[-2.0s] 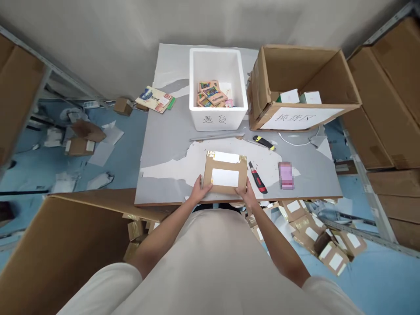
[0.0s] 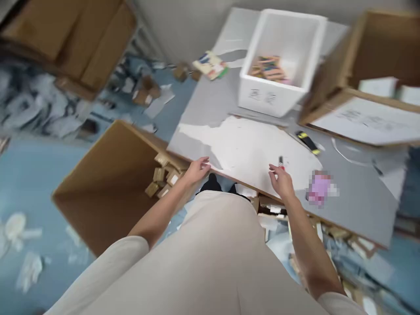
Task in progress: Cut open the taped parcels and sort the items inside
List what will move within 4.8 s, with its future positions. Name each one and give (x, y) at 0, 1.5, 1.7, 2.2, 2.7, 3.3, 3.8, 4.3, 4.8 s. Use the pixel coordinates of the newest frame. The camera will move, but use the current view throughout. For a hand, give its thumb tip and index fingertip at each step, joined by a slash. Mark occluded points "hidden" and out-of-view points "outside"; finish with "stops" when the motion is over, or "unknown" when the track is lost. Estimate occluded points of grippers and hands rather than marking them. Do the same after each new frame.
cardboard parcel with yellow tape and white label: hidden (160, 166) (161, 167) (97, 157) (181, 122) (180, 125) stops
cardboard parcel with yellow tape and white label: hidden (174, 183) (174, 183) (174, 183) (174, 183) (174, 183) (173, 183) (173, 181) (121, 188)
left hand: (210, 167)/(209, 159) (154, 172)/(150, 173) (153, 174)/(151, 175) (73, 177)/(82, 174) (170, 138)/(165, 138) (160, 159)/(163, 155) (165, 190)/(175, 191) unknown
right hand: (269, 174)/(266, 167) (158, 172)/(158, 167) (159, 166)/(164, 159) (99, 139)/(102, 129) (185, 106)/(188, 104) (153, 120)/(154, 107) (166, 174)/(166, 171) (161, 174)/(168, 169) (115, 170)/(122, 160)

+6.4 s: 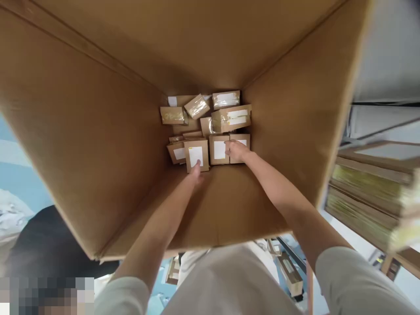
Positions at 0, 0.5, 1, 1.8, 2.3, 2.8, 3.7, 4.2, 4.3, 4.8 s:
cardboard parcel with yellow tape and white label: (196, 155) (197, 160) (222, 154) (317, 244) (338, 244) (333, 229) (322, 217) (318, 213) (318, 214) (325, 228)
right hand: (226, 153)/(225, 144) (183, 144)/(193, 139) unknown

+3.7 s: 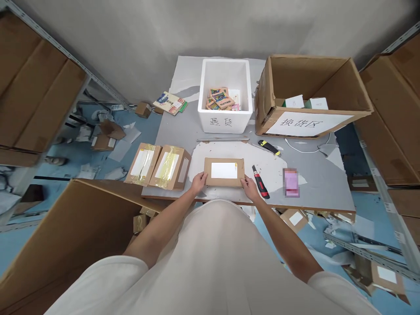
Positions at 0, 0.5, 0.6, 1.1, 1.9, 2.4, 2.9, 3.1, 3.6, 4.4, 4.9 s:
red and black utility knife: (261, 184) (261, 184) (261, 184) (261, 184) (261, 184) (261, 184) (261, 184) (261, 184) (261, 184) (258, 178) (231, 164)
left hand: (207, 173)/(209, 175) (206, 186)/(207, 176) (209, 186)/(210, 179) (211, 179)/(210, 172) (208, 186)/(208, 176) (207, 171)/(209, 174) (204, 175)/(205, 172) (204, 184)/(205, 177) (205, 174)/(206, 176) (215, 174)/(209, 166) (217, 177)/(223, 172)
right hand: (242, 179)/(240, 175) (241, 190)/(242, 177) (239, 188)/(241, 177) (245, 175)/(243, 180) (243, 186)/(243, 176) (243, 172)/(242, 178) unknown

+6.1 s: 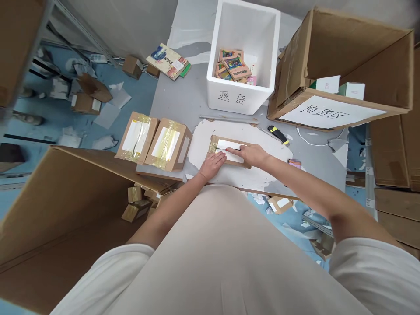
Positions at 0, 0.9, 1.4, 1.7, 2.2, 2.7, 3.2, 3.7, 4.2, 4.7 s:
red and black utility knife: (233, 151) (273, 168) (259, 164) (256, 165) (267, 180) (247, 163) (249, 186) (263, 164) (269, 156) (260, 161)
left hand: (221, 163)/(227, 159) (227, 168)/(230, 155) (233, 168)/(230, 141) (232, 168)/(230, 141) (233, 168)/(227, 139) (216, 163)/(216, 152) (226, 141)/(225, 127) (214, 142)/(210, 139) (219, 161)/(219, 141) (234, 167)/(231, 141)
right hand: (242, 159)/(226, 148) (275, 176)/(273, 161) (260, 176)/(261, 159) (259, 182)/(258, 163) (264, 189)/(267, 175) (242, 161)/(243, 159) (246, 179)/(243, 177) (258, 161)/(257, 160) (262, 160)/(265, 151) (260, 172)/(260, 157)

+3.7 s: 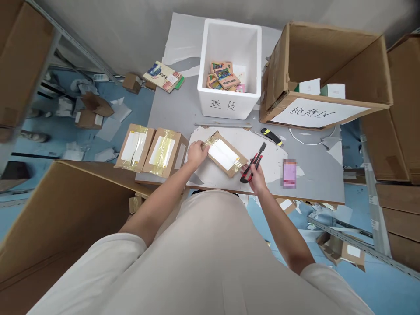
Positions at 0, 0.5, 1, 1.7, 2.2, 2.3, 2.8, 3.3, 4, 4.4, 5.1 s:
red and black utility knife: (253, 164) (260, 158) (251, 164) (249, 166) (257, 182) (263, 176) (255, 165) (253, 164) (257, 161) (253, 151) (252, 156)
left hand: (208, 147)/(205, 145) (214, 165)/(213, 146) (229, 170)/(224, 145) (229, 170)/(224, 145) (230, 172)/(225, 146) (229, 172)/(223, 144) (209, 167)/(207, 162) (206, 161)/(209, 161) (208, 160)/(208, 162) (217, 165)/(217, 157) (217, 164)/(219, 159)
right hand: (251, 163)/(250, 162) (255, 161)/(258, 152) (254, 173)/(253, 159) (254, 177)/(251, 163) (256, 186)/(257, 171) (258, 179)/(264, 168) (253, 165)/(252, 163) (252, 165)/(251, 163) (254, 164)/(254, 162) (250, 157)/(248, 150) (255, 159)/(242, 154)

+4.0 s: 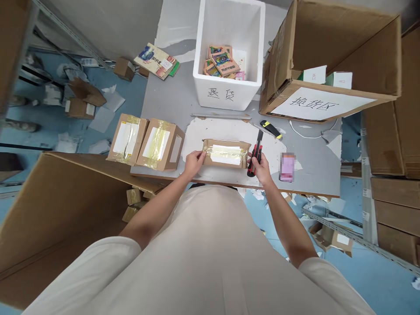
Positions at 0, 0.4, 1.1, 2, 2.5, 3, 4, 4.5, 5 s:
cardboard parcel with yellow tape and white label: (226, 154) (226, 148) (225, 147) (228, 146) (228, 146) (228, 146) (224, 150) stops
red and black utility knife: (255, 155) (252, 144) (250, 149) (252, 151) (249, 160) (259, 168) (238, 175) (255, 146) (250, 156)
left hand: (205, 153)/(206, 155) (215, 158)/(215, 150) (214, 157)/(217, 152) (226, 160)/(223, 133) (226, 158)/(223, 132) (227, 160)/(222, 131) (220, 136)/(222, 125) (211, 158)/(202, 151) (223, 164)/(220, 137)
right hand: (252, 158)/(252, 155) (248, 150)/(247, 143) (254, 153)/(240, 147) (255, 165)/(254, 150) (253, 172)/(251, 157) (256, 177)/(260, 164) (240, 171)/(236, 171) (256, 144)/(250, 143) (252, 168)/(251, 153)

